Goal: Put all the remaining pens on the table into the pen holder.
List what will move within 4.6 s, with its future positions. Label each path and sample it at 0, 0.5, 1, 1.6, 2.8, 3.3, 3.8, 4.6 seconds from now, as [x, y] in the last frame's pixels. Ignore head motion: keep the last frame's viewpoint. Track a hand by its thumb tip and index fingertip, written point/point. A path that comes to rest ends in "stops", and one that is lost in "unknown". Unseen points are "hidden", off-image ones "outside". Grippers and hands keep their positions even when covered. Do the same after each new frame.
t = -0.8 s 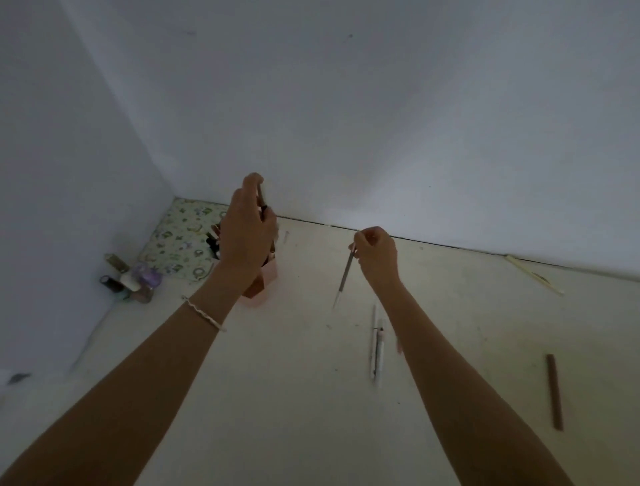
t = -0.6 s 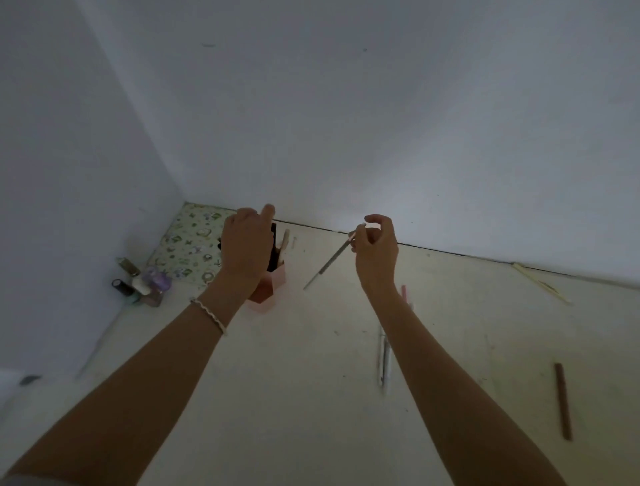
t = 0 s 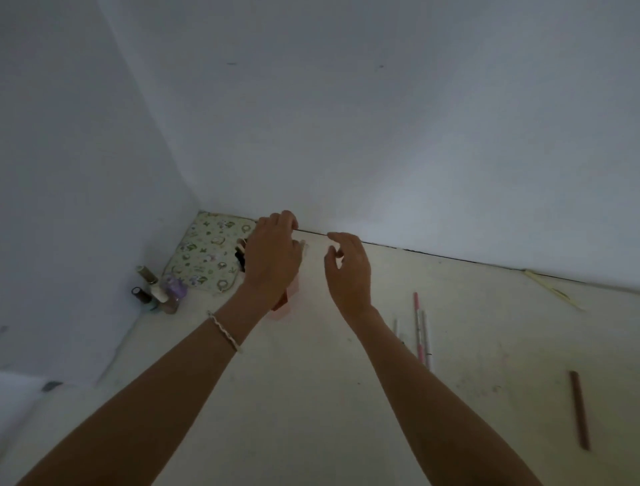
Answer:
white and gray pen: [397, 329] [397, 329] [402, 353] [344, 242] hidden hidden hidden hidden
thin clear pen: [404, 368] [404, 368] [404, 368] [379, 334] hidden hidden hidden hidden
pink pen: [418, 327] [418, 327] [418, 327] [418, 327] [418, 327] [418, 327] [420, 298] [291, 227]
white pen: [426, 339] [426, 339] [426, 339] [426, 339] [426, 339] [426, 339] [426, 339] [370, 262]
left hand: [289, 241]/[292, 229] [405, 330]/[391, 322] [398, 329]/[386, 324] [342, 242]/[340, 218] [371, 270]/[381, 260] [408, 310]/[410, 296] [404, 301]/[396, 301] [289, 217]/[285, 190]
right hand: [333, 249]/[328, 236] [440, 284]/[428, 275] [438, 299]/[427, 291] [378, 322]/[373, 300] [409, 273]/[407, 252] [460, 310]/[458, 291] [455, 316]/[451, 299] [374, 251]/[378, 239]

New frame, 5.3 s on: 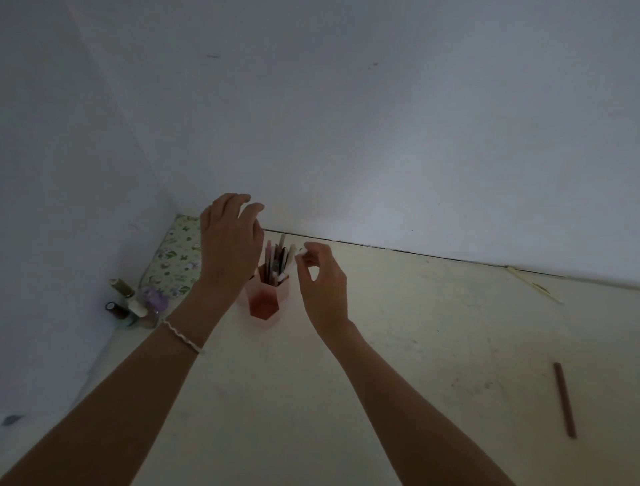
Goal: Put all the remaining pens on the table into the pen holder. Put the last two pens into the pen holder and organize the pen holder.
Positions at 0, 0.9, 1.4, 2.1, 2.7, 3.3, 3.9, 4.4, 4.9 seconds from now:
pink pen: [268, 259] [268, 259] [268, 259] [268, 259] [268, 259] [268, 259] [268, 259] [268, 259] [261, 230]
pale yellow pen: [534, 286] [534, 286] [550, 288] [573, 277] [401, 236] [263, 243] hidden hidden hidden
brown pen: [565, 400] [565, 400] [565, 400] [490, 348] [415, 296] [311, 267] [276, 270] [284, 264] [277, 223]
pink hexagonal pen holder: [264, 299] [264, 299] [264, 299] [264, 299] [264, 299] [264, 299] [264, 299] [264, 299] [260, 265]
left hand: [249, 222]/[255, 209] [461, 264]/[470, 252] [532, 290]/[554, 269] [564, 287]/[565, 279] [401, 258]/[408, 204] [267, 229]/[259, 217] [236, 220]/[239, 201] [242, 275]/[218, 234] [258, 242]/[240, 231]
right hand: [300, 257]/[303, 248] [477, 303]/[477, 281] [548, 347]/[543, 330] [559, 374]/[566, 351] [417, 297]/[422, 264] [316, 262]/[328, 232] [279, 267]/[281, 248] [252, 320]/[300, 255] [251, 287]/[282, 225]

